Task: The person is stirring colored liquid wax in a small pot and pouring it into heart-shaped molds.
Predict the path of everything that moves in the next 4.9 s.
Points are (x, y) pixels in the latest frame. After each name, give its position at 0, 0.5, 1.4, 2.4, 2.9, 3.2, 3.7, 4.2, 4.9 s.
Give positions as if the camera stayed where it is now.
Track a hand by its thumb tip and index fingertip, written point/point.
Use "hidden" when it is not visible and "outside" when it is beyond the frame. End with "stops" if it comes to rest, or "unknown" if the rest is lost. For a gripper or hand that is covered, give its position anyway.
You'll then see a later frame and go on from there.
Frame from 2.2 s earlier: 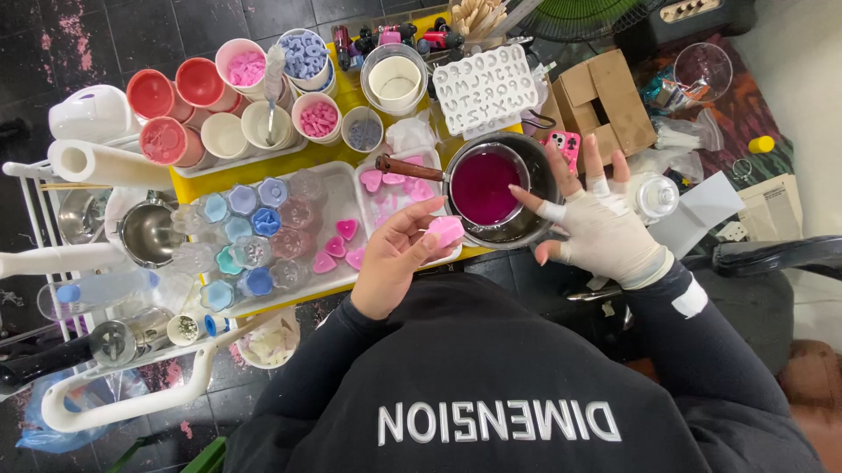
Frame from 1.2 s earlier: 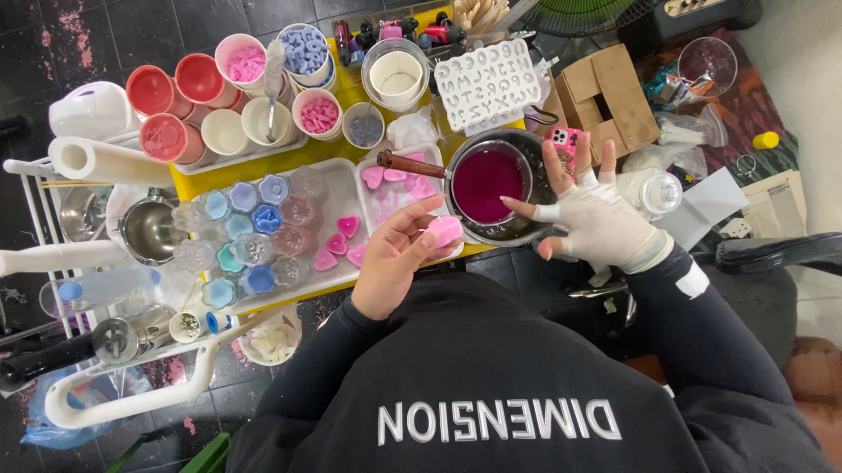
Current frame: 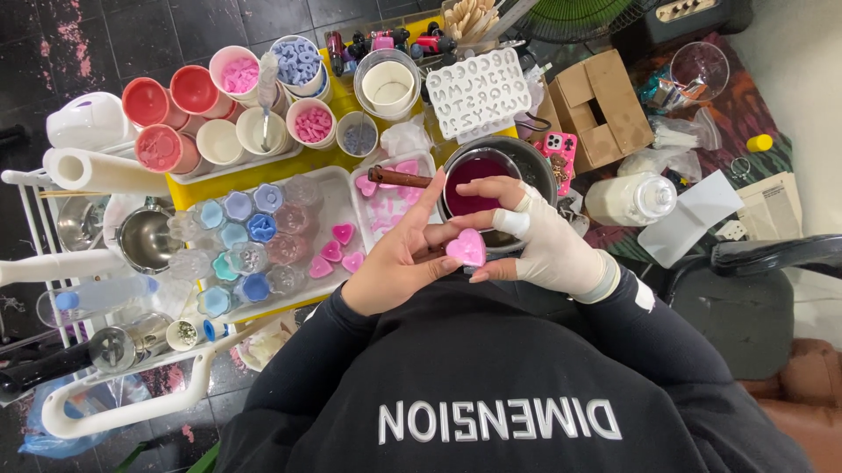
pink heart-shaped mold: (467, 248) (504, 235) (534, 216) (573, 205) (563, 207) (562, 211) (552, 212) (534, 217) (564, 211)
small steel pot with wooden handle: (483, 184) (483, 184) (476, 190) (480, 188) (474, 196) (472, 197) (455, 208) (406, 221) (458, 211)
left hand: (455, 261)/(440, 172) (411, 194)/(411, 159) (416, 200)/(408, 198) (409, 220)/(406, 218) (410, 229)/(407, 223) (409, 230)/(405, 226) (394, 240)/(389, 240) (349, 261)/(347, 256) (392, 251)/(389, 247)
right hand: (476, 285)/(457, 224) (496, 265)/(508, 216) (518, 247)/(538, 203) (551, 231)/(582, 190) (543, 233)/(570, 191) (543, 237)/(568, 197) (533, 238)/(558, 196) (520, 244)/(540, 202) (545, 235)/(572, 195)

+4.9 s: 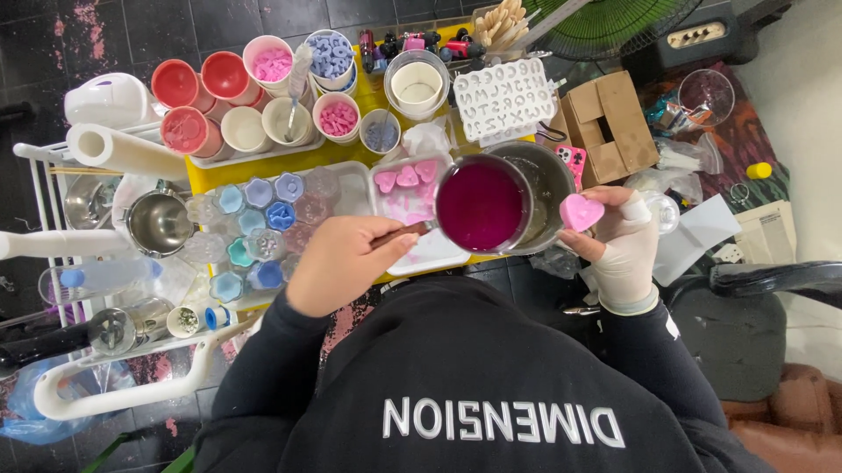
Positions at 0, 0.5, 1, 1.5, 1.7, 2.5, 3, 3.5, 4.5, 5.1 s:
pink heart-shaped mold: (581, 213) (587, 217) (571, 216) (547, 218) (520, 213) (478, 217) (473, 214) (469, 212) stops
small steel pot with wooden handle: (482, 204) (484, 215) (469, 220) (432, 189) (415, 170) (413, 161) stops
left hand: (411, 240)/(407, 237) (419, 243)/(414, 243) (407, 260)/(415, 259) (376, 250)/(386, 255) (363, 242)/(383, 244) (366, 243)/(380, 233) (369, 244)/(381, 233) (369, 244)/(377, 228) stops
right hand: (561, 236)/(591, 198) (566, 240)/(595, 203) (551, 239)/(578, 202) (529, 246)/(554, 204) (503, 240)/(524, 199) (462, 240)/(487, 203) (459, 236)/(476, 199) stops

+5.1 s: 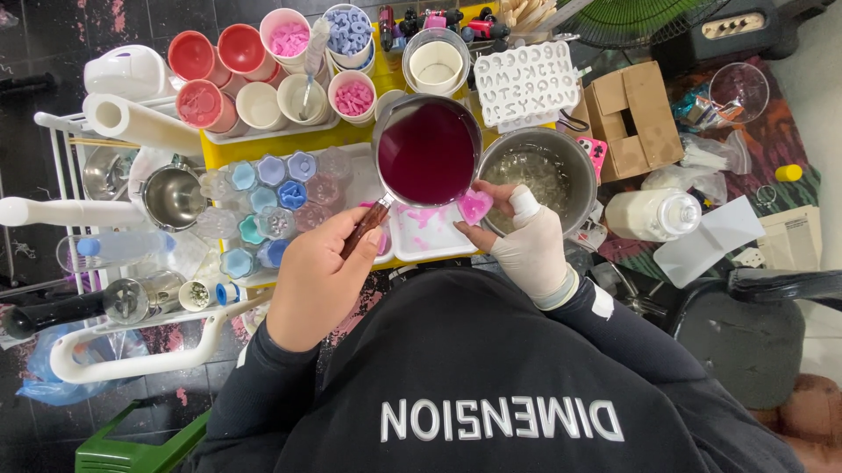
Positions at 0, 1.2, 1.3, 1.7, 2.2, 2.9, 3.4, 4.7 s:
pink heart-shaped mold: (475, 206) (482, 213) (485, 214) (489, 214) (496, 211) (483, 208) (479, 211) (474, 213)
small steel pot with wooden handle: (428, 151) (418, 153) (414, 152) (412, 156) (417, 164) (454, 199) stops
left hand: (378, 233)/(379, 216) (362, 230)/(378, 217) (360, 232)/(377, 222) (358, 233)/(375, 221) (365, 235)/(380, 227) (401, 255)/(414, 252) (398, 260)/(412, 256) (397, 261)/(412, 255)
right hand: (462, 229)/(481, 193) (469, 236)/(485, 195) (473, 238)/(489, 198) (476, 238)/(494, 196) (482, 236)/(500, 191) (476, 238)/(486, 182) (473, 244)/(477, 195) (472, 249)/(475, 199)

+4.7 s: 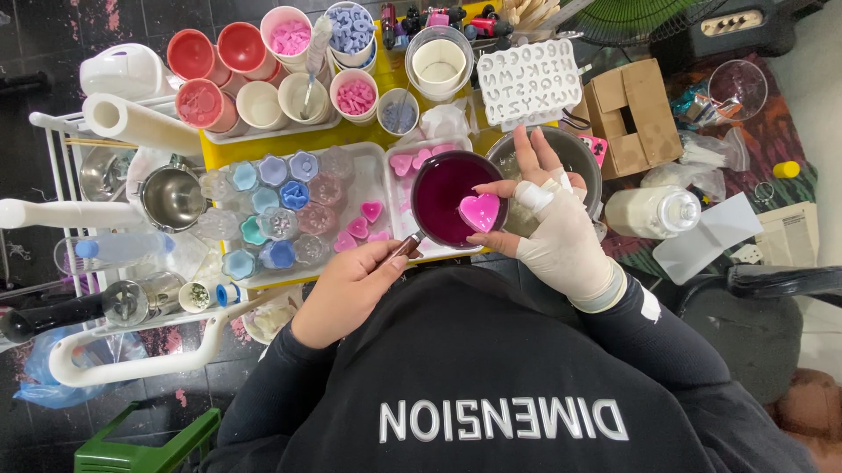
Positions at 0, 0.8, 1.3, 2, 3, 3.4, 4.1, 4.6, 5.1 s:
pink heart-shaped mold: (479, 212) (484, 207) (506, 201) (548, 188) (536, 194) (526, 196) (478, 220) (472, 225) (472, 235)
small steel pot with wooden handle: (457, 198) (457, 192) (489, 182) (518, 173) (522, 178) (528, 181) stops
left hand: (401, 260)/(416, 253) (404, 254)/(419, 251) (425, 231)/(433, 235) (451, 183)/(446, 195) (462, 177)/(448, 164) (466, 176)/(455, 151) (460, 220)/(460, 180) (451, 223)/(448, 181) (451, 230)/(451, 189)
right hand: (476, 247)/(480, 197) (475, 237)/(487, 189) (492, 237)/(510, 187) (529, 217)/(555, 172) (521, 225)/(541, 180) (512, 228)/(530, 182) (471, 249)/(481, 205) (472, 266)/(483, 192) (479, 282)/(469, 215)

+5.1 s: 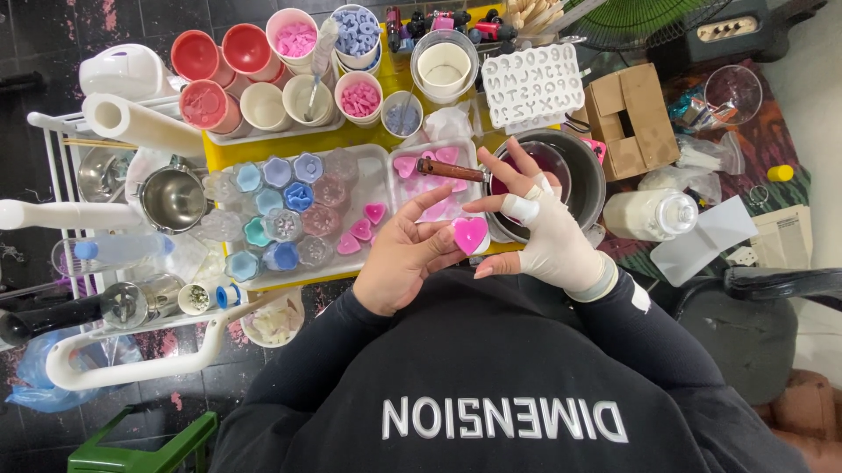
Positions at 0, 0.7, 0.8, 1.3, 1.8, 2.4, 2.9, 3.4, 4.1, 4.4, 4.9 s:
pink heart-shaped mold: (470, 235) (465, 231) (465, 231) (460, 227) (440, 234) (396, 247) (388, 247) (363, 198) (365, 183) (366, 185) (369, 190)
left hand: (449, 229)/(449, 189) (444, 226)/(442, 188) (442, 226)/(441, 188) (438, 224)/(435, 186) (419, 232)/(416, 194) (353, 224)/(378, 208) (263, 240)/(267, 217) (257, 254)/(264, 231) (261, 249)/(267, 228) stops
right hand: (477, 281)/(467, 214) (481, 277)/(480, 216) (488, 270)/(495, 211) (464, 257)/(468, 191) (440, 256)/(423, 200) (401, 268)/(384, 217) (388, 263)/(383, 221) (364, 211)/(369, 188) (374, 191)/(370, 168) (376, 187)/(369, 168) (383, 192)/(374, 172)

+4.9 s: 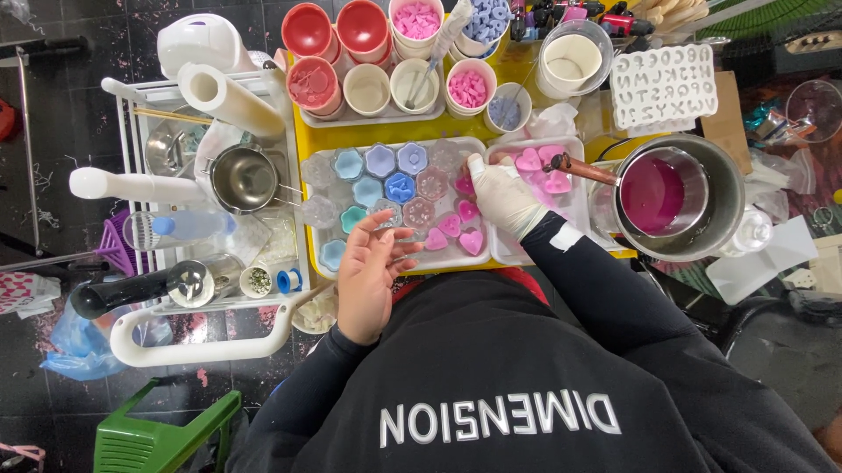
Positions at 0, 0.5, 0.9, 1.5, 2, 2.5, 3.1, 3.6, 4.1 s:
left hand: (384, 236)/(390, 214) (400, 231)/(405, 209) (448, 215)/(455, 196) (538, 194)/(539, 174) (533, 197)/(528, 177) (536, 198)/(532, 176) (540, 197)/(538, 175) (509, 187)/(508, 166) (504, 167)/(490, 148)
right hand: (480, 188)/(473, 167) (483, 195)/(489, 176) (673, 192)/(610, 186) (675, 209)/(674, 204) (670, 189)/(660, 182) (659, 198)/(675, 190) (681, 194)/(664, 180) (667, 185)/(683, 184) (685, 198)/(694, 198)

